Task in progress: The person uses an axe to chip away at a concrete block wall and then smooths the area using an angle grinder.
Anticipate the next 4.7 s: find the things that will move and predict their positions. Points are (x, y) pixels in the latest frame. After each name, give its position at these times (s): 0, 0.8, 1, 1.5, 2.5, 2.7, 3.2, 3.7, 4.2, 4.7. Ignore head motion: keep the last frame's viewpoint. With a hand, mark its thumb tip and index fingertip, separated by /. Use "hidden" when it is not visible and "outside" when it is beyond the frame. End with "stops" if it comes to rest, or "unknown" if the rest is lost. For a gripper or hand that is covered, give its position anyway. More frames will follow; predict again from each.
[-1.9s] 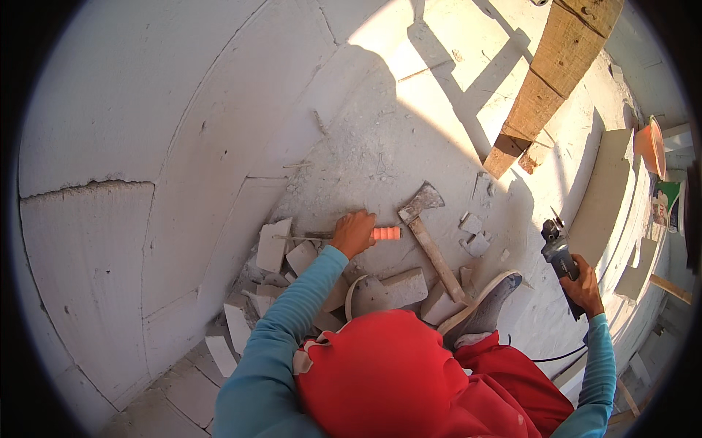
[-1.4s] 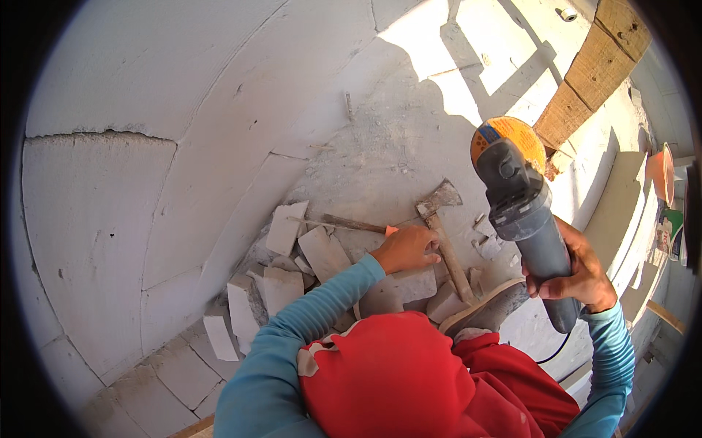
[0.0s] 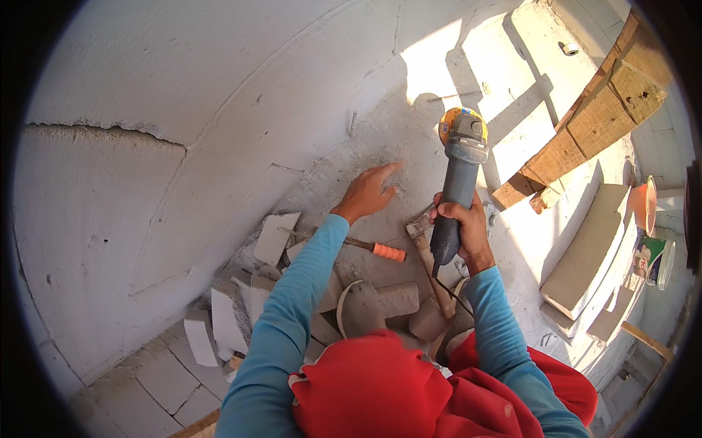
gray angle grinder with orange disc: (461, 175) (404, 177) (392, 182) (374, 186) (367, 181) stops
left hand: (391, 188)/(393, 164) (391, 249)/(380, 239) (379, 250)/(364, 245) (374, 253)/(356, 247) (382, 226)/(369, 216) (381, 226)/(368, 217) stops
right hand: (442, 205)/(445, 186) (390, 182)/(386, 183) (379, 191)/(377, 191) (363, 201)/(365, 197) (356, 194)/(359, 190) stops

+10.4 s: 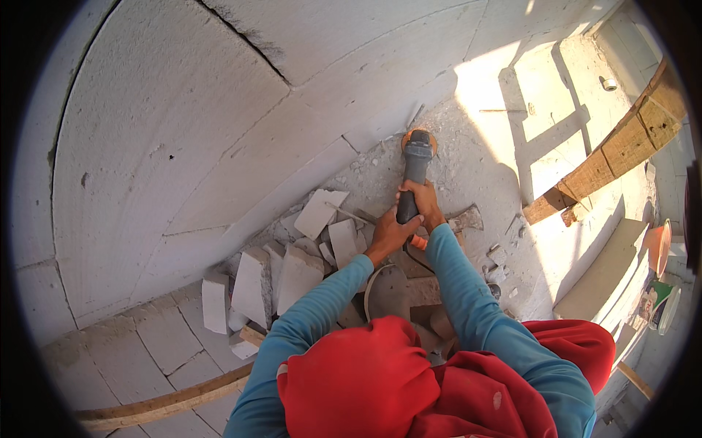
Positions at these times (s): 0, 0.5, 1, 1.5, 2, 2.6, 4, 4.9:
gray angle grinder with orange disc: (415, 172) (415, 172) (414, 173) (413, 174) (413, 173) (414, 173) (400, 191) (401, 190)
left hand: (421, 218)/(409, 215) (421, 218)/(408, 215) (421, 218)/(408, 215) (421, 219)/(408, 217) (421, 218)/(409, 215) (421, 217)/(410, 215) (413, 239)/(404, 232) (413, 237)/(404, 230)
right hand: (403, 185)/(403, 184) (403, 185)/(404, 183) (402, 185)/(403, 183) (402, 186)/(402, 185) (403, 185)/(402, 183) (402, 185)/(404, 183) (390, 208)/(394, 199) (390, 208)/(393, 199)

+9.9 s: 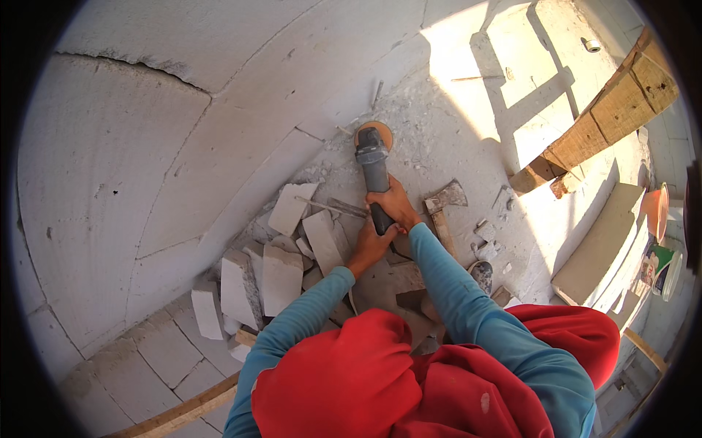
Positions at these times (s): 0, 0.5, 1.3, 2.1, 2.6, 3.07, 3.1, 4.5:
left hand: (396, 225)/(385, 212) (396, 224)/(380, 210) (396, 223)/(383, 210) (399, 223)/(377, 204) (399, 224)/(375, 204) (399, 223)/(371, 201) stops

